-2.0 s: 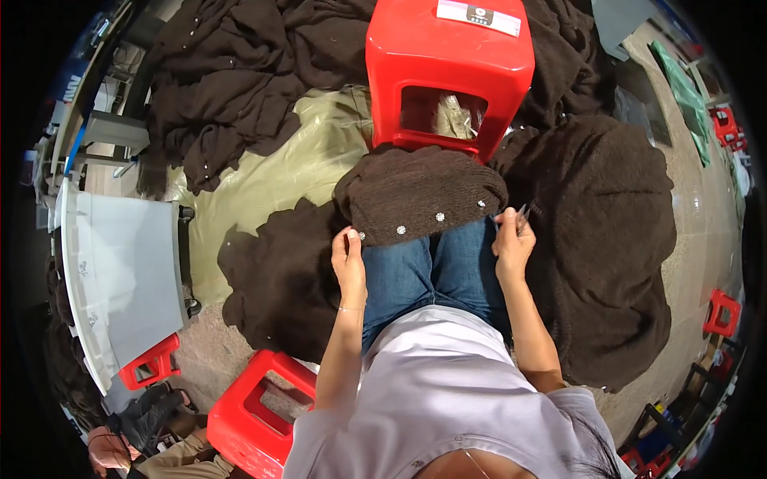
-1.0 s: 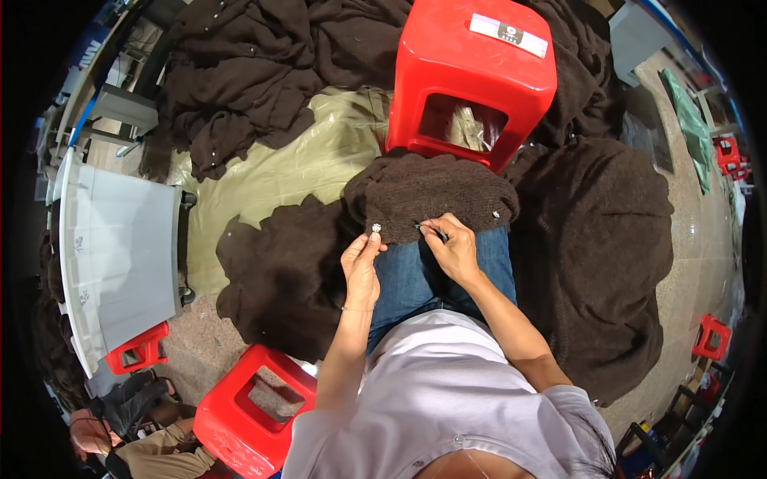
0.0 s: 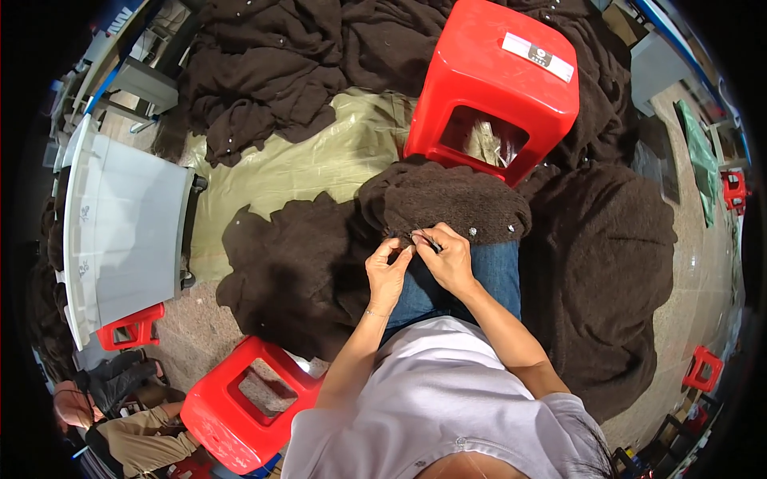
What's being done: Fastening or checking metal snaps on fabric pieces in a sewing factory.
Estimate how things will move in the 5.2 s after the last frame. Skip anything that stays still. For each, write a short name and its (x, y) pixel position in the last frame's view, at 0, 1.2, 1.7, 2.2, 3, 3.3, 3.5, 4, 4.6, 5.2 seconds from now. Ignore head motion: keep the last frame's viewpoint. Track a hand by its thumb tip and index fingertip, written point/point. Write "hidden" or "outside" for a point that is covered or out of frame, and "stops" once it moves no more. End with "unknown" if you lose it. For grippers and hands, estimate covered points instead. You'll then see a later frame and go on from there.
small metal thread snips: (430, 242) hidden hidden hidden hidden hidden hidden (414, 214) (540, 221) (614, 271)
brown knit cardigan with buttons: (446, 204) (563, 226) (703, 225) (701, 308) (578, 263) stops
brown knit cardigan with buttons: (294, 266) (294, 266) (294, 266) (294, 266) (294, 266) (294, 266) (296, 288) (324, 263) (382, 245) (436, 252)
left hand: (409, 249)/(409, 242) (371, 197)/(362, 178) unknown

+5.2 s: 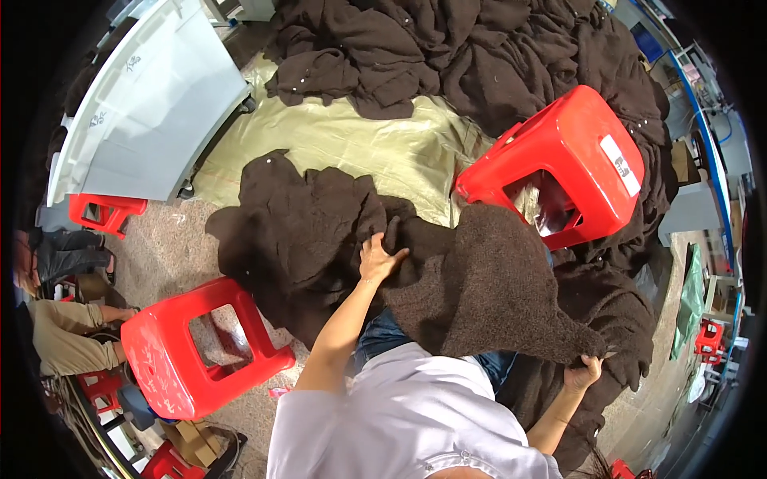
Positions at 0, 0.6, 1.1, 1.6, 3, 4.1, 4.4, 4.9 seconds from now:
small metal thread snips: (603, 356) (540, 249) (552, 141) (556, 319) (532, 95) (524, 326) (451, 296) (433, 290)
brown knit cardigan with buttons: (467, 281) (428, 214) (374, 247) (363, 211) (547, 86) (486, 254) (494, 257) (495, 256)
left hand: (402, 252)/(380, 234) (392, 60)/(383, 50) outside (412, 214)/(412, 208) unknown
right hand: (585, 362)/(594, 338) (517, 248)/(526, 215) (524, 137)/(529, 117) (552, 309)/(535, 310) (524, 110)/(530, 101) (520, 318)/(520, 308) (464, 294)/(443, 309) (441, 290)/(429, 311)

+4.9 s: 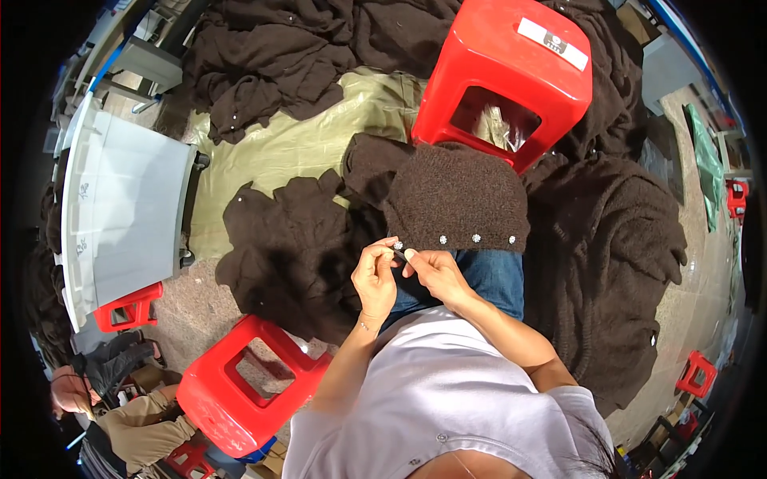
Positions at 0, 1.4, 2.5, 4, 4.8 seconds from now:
small metal thread snips: (403, 256) (412, 279) (440, 252) (494, 258) (472, 252)
brown knit cardigan with buttons: (449, 198) (451, 199) (464, 198) (470, 202) (471, 203)
left hand: (388, 251)/(390, 251) (358, 250)/(356, 248) (429, 247)/(431, 245) (458, 246)/(459, 236) (460, 244)/(462, 243)
right hand: (409, 254)/(408, 277) (419, 267)/(420, 297) (449, 251)/(441, 277) (481, 254)/(476, 256) (482, 254)/(467, 276)

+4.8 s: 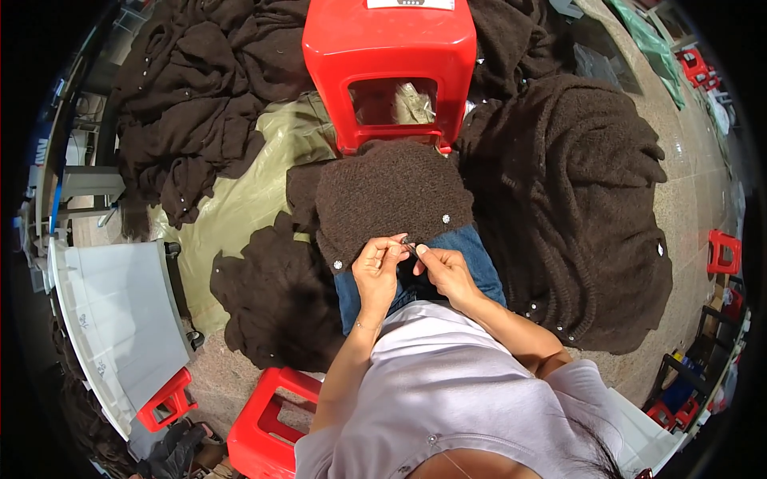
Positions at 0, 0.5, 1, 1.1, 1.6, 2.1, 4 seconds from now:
small metal thread snips: (412, 248) (424, 244) (478, 229) (477, 228) (469, 224) (450, 220) (437, 228)
left hand: (397, 245)/(399, 242) (397, 245)/(397, 246) (442, 226)/(437, 212) (434, 221)/(431, 215) (439, 223)/(438, 218) (418, 209)/(420, 211) (421, 220)/(422, 221)
right hand: (421, 246)/(418, 272) (434, 245)/(430, 271) (478, 229)/(464, 249) unknown

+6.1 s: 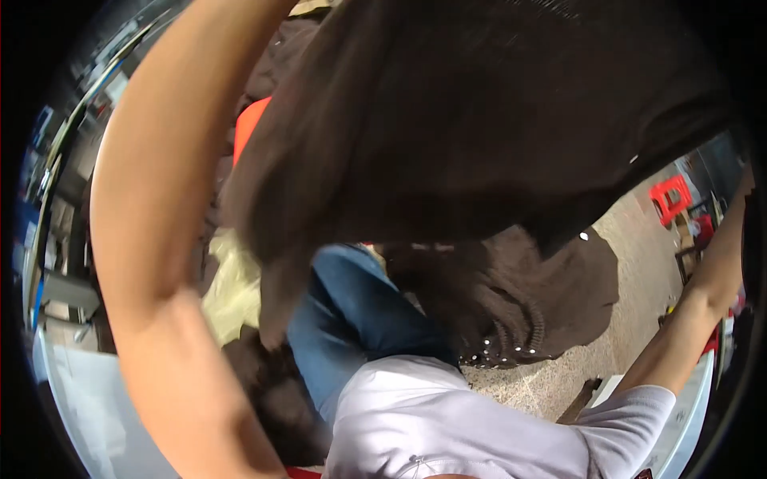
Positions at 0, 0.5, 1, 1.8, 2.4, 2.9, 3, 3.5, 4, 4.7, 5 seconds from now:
small metal thread snips: hidden (688, 344) (477, 312) (357, 313) (359, 315) (342, 321) (338, 322) (320, 328) (282, 366) (270, 287) (247, 340)
brown knit cardigan with buttons: (479, 126) (578, 174) (396, 263) stops
brown knit cardigan with buttons: (252, 393) (252, 393) (252, 393) (270, 414) (270, 412) (240, 429) (241, 432) (272, 408) (257, 431) (258, 396) (229, 411)
left hand: outside (470, 130)/(500, 132) (392, 277)/(391, 254) (306, 413)/(307, 414) (277, 426)/(284, 427) (288, 346)/(295, 351) (277, 347)/(285, 354) (296, 428)/(310, 441) (305, 373)/(303, 371) (265, 412)/(257, 411) (250, 364)/(237, 360)

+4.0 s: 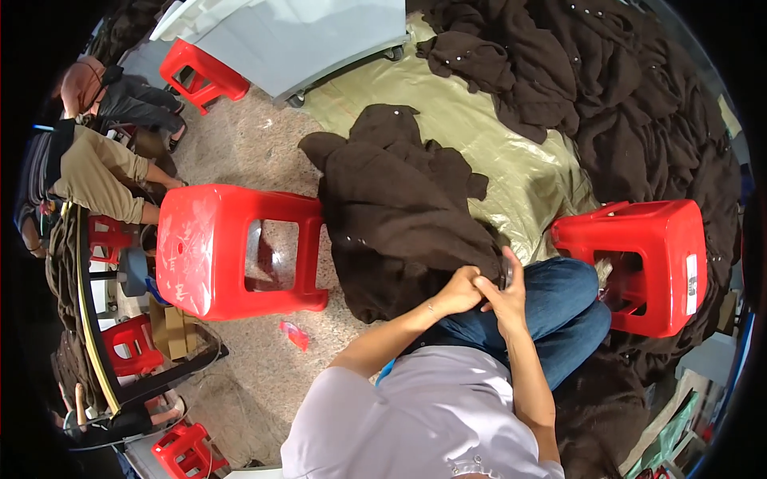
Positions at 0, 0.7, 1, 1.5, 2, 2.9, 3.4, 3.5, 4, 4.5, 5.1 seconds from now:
small metal thread snips: (506, 273) (589, 268) (553, 249) (696, 308) (624, 421) (546, 370) (537, 362) (537, 361) (536, 358) (536, 358) (542, 341)
brown knit cardigan with buttons: (407, 228) (462, 228) (496, 222) (617, 246) (659, 329) (592, 310) (595, 311) (596, 311) (596, 311) (596, 310) (604, 319)
left hand: (487, 289)/(485, 284) (415, 221)/(414, 209) (531, 256)/(537, 240) (526, 182)/(544, 174) (584, 246)/(602, 262) (526, 290)/(532, 276) (531, 292)/(538, 274) (531, 292)/(538, 274) (528, 289)/(534, 280) (526, 273)/(523, 276) (535, 310)/(544, 302)
right hand: (478, 280)/(499, 254) (564, 264)/(575, 257) (532, 255)/(539, 229) (685, 289)/(692, 281) (615, 417)/(624, 407) (542, 361)/(547, 354) (535, 355)/(538, 346) (535, 355)/(538, 346) (535, 353)/(537, 345) (533, 352)/(535, 344) (546, 346)/(528, 342)

